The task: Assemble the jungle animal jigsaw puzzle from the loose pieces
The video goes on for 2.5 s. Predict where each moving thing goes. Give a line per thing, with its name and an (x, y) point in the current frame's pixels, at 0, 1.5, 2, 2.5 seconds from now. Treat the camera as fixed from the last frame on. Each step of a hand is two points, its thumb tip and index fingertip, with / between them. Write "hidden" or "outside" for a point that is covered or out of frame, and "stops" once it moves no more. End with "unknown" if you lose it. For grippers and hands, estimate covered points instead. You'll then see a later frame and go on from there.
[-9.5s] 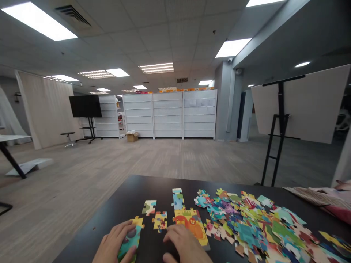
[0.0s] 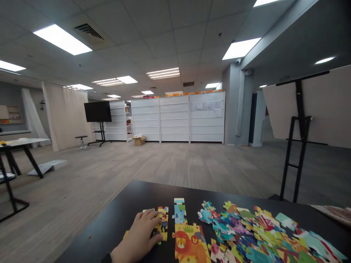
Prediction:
cream and green puzzle piece: hidden (143, 213) (140, 203) (134, 201)
yellow patterned puzzle section: (162, 223) (154, 212) stops
left hand: (159, 238)/(164, 226) (141, 206)/(140, 200) (137, 204)/(135, 200) (134, 200)/(132, 197)

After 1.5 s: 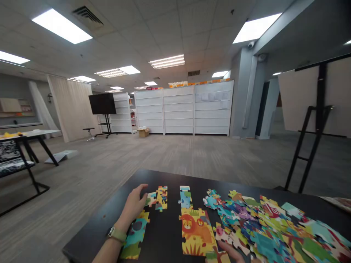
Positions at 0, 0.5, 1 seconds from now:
cream and green puzzle piece: (151, 198) (148, 189) (142, 187)
left hand: (149, 192)/(148, 187) (145, 191)/(144, 187) (143, 186)/(140, 184)

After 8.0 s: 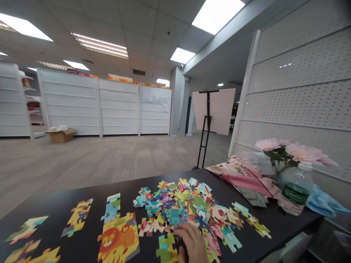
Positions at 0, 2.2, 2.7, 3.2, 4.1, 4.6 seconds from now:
olive and red puzzle piece: hidden hidden hidden hidden (147, 190) (165, 212)
right hand: (183, 250)/(173, 234) (196, 229)/(188, 215) (168, 259)/(169, 232) (208, 232)/(199, 218) (201, 211)/(197, 200) (191, 187)/(180, 185)

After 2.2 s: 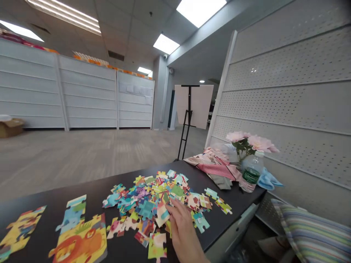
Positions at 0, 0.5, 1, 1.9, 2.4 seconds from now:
olive and red puzzle piece: hidden hidden hidden (119, 188) (141, 207)
right hand: (170, 218)/(163, 206) (141, 252)/(144, 225) (182, 218)/(175, 207) (176, 200)/(174, 190) (168, 179)/(157, 178)

